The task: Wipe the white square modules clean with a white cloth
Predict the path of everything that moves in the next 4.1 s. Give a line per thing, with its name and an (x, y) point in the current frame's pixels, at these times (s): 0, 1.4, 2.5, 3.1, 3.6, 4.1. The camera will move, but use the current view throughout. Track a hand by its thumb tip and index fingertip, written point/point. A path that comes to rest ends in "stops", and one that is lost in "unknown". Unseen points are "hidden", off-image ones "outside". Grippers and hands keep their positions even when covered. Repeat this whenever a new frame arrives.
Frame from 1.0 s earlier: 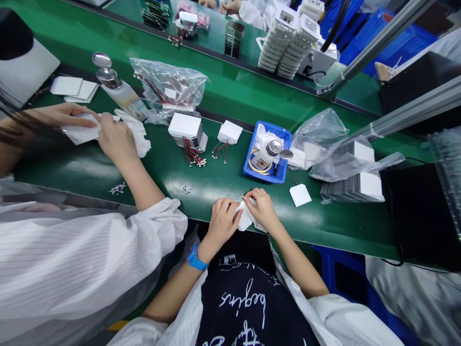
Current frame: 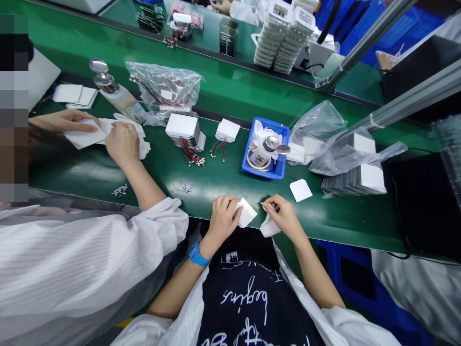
white wiping cloth: (269, 225) (263, 226) (271, 215) (274, 211) stops
white square module: (245, 212) (244, 212) (248, 217) (264, 238) (277, 261) (275, 258)
left hand: (240, 207)/(241, 201) (240, 208)/(240, 202) (247, 210)/(245, 208) (257, 226)/(252, 219) (270, 252)/(261, 241) (266, 245)/(256, 236)
right hand: (262, 203)/(263, 207) (260, 213)/(258, 217) (275, 204)/(276, 195) (282, 228)/(274, 232) (323, 245)/(288, 248) (323, 234)/(286, 246)

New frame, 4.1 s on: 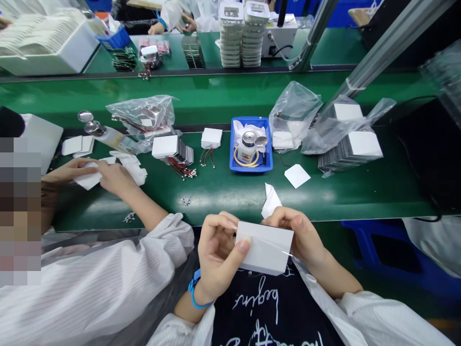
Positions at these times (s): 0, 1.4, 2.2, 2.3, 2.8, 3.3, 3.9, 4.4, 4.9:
white square module: (264, 248) (215, 135) (210, 137) stops
white square module: (297, 176) (297, 176) (300, 173) (305, 177) (264, 239) (256, 238) (255, 231) (255, 227) (255, 225)
left hand: (246, 238)/(234, 231) (213, 120)/(206, 117) (222, 187)/(226, 179) (225, 195)/(230, 189) (253, 231)/(258, 230) (249, 230)/(257, 235) (249, 226)/(256, 233) (249, 221)/(259, 223) (250, 221)/(259, 222)
right hand: (298, 214)/(272, 234) (290, 209)/(280, 216) (304, 182)/(303, 176) (313, 179)/(310, 178) (255, 222)/(260, 221) (254, 223)/(249, 216) (253, 219)/(247, 211) (254, 215)/(249, 212) (254, 214)/(250, 212)

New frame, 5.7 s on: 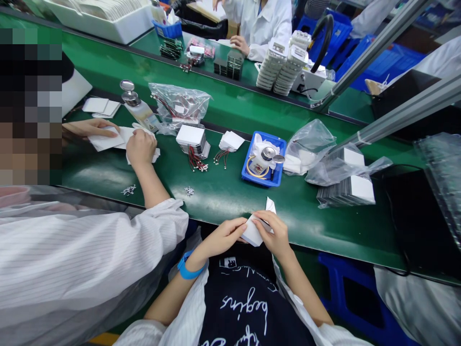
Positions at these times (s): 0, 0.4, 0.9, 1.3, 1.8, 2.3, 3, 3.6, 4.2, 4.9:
white square module: (253, 232) (254, 232) (253, 231) (253, 231) (254, 231) (252, 228) (254, 213) (254, 220) (253, 225) (251, 226)
left hand: (250, 227)/(255, 234) (251, 228)/(251, 237) (252, 227)/(252, 236) (251, 227)/(253, 236) (251, 227)/(253, 235) (255, 227)/(252, 234) (251, 219)/(249, 227) (250, 215)/(249, 225) (251, 221)/(249, 231) (249, 219)/(245, 232)
right hand: (256, 221)/(252, 217) (257, 220)/(253, 218) (257, 219)/(254, 218) (258, 218)/(254, 218) (258, 218)/(254, 216) (256, 215)/(252, 216) (252, 217)/(246, 216) (265, 216)/(259, 211) (255, 218)/(248, 214) (253, 215)/(247, 213)

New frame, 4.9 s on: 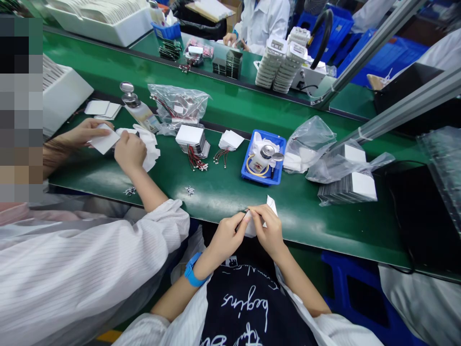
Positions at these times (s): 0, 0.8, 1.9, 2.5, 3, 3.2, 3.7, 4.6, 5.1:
white square module: (251, 224) (251, 223) (251, 220) (252, 218) (253, 219) (253, 219) (252, 218) (253, 218) (254, 214)
left hand: (249, 217)/(245, 230) (248, 217)/(245, 229) (248, 217)/(248, 225) (247, 216)/(247, 226) (250, 219)/(255, 220) (250, 220)/(255, 221) (249, 221)/(256, 216) (249, 221)/(256, 215) (251, 221)/(258, 213)
right hand: (253, 213)/(246, 211) (253, 211)/(246, 209) (253, 210)/(247, 209) (255, 211)/(250, 206) (256, 213)/(254, 214) stops

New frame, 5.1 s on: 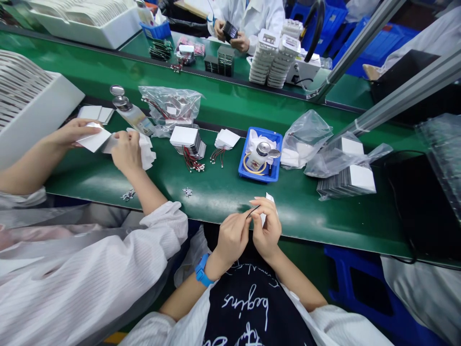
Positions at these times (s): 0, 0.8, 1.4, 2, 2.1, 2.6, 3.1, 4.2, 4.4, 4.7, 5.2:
white square module: (252, 212) (251, 215) (248, 216) (244, 217) (245, 217) (245, 216) (240, 214) (244, 213) (244, 214) (242, 214) (227, 238)
left hand: (249, 220)/(256, 211) (250, 220)/(256, 213) (248, 219)/(253, 222) (245, 220)/(249, 219) (246, 221)/(249, 219) (248, 220)/(247, 218) (241, 217)/(242, 217) (240, 212)/(244, 216) (238, 211)/(240, 222) (236, 209)/(239, 219) (215, 233)/(218, 246)
right hand: (256, 212)/(252, 215) (256, 212)/(253, 214) (252, 212)/(252, 214) (251, 209)/(249, 216) (251, 210)/(249, 216) (253, 209)/(252, 214) (247, 209)/(243, 207) (254, 203)/(251, 203) (261, 200)/(257, 200) (270, 197)/(266, 198) (233, 195)/(231, 196)

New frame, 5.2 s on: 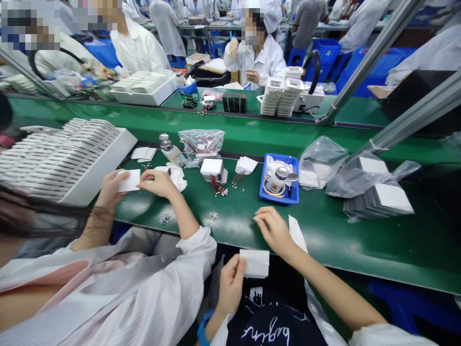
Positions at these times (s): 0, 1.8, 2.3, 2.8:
white wiping cloth: (297, 234) hidden hidden (282, 222)
white square module: (254, 263) hidden (248, 226) (257, 228)
right hand: (257, 218)/(255, 220) (230, 209)/(228, 214) unknown

